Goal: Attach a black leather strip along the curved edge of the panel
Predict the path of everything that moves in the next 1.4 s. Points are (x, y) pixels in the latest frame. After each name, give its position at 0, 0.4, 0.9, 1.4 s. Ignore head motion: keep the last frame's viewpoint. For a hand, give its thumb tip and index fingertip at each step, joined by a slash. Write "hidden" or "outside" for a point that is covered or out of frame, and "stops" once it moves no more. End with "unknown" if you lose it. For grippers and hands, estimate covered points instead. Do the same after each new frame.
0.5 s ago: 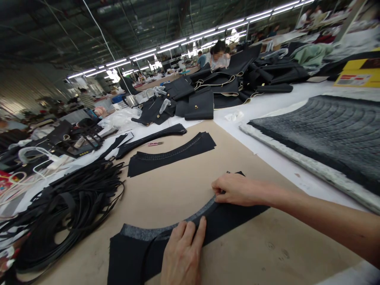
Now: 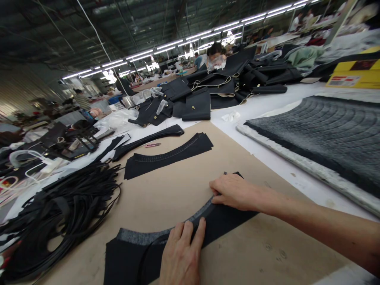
left hand: (184, 250)/(202, 219) (206, 236)/(217, 207) (209, 222)/(216, 202) (208, 221)/(218, 200)
right hand: (215, 200)/(219, 197) (216, 199)/(221, 191) (228, 183)/(221, 179) (227, 184)/(222, 178)

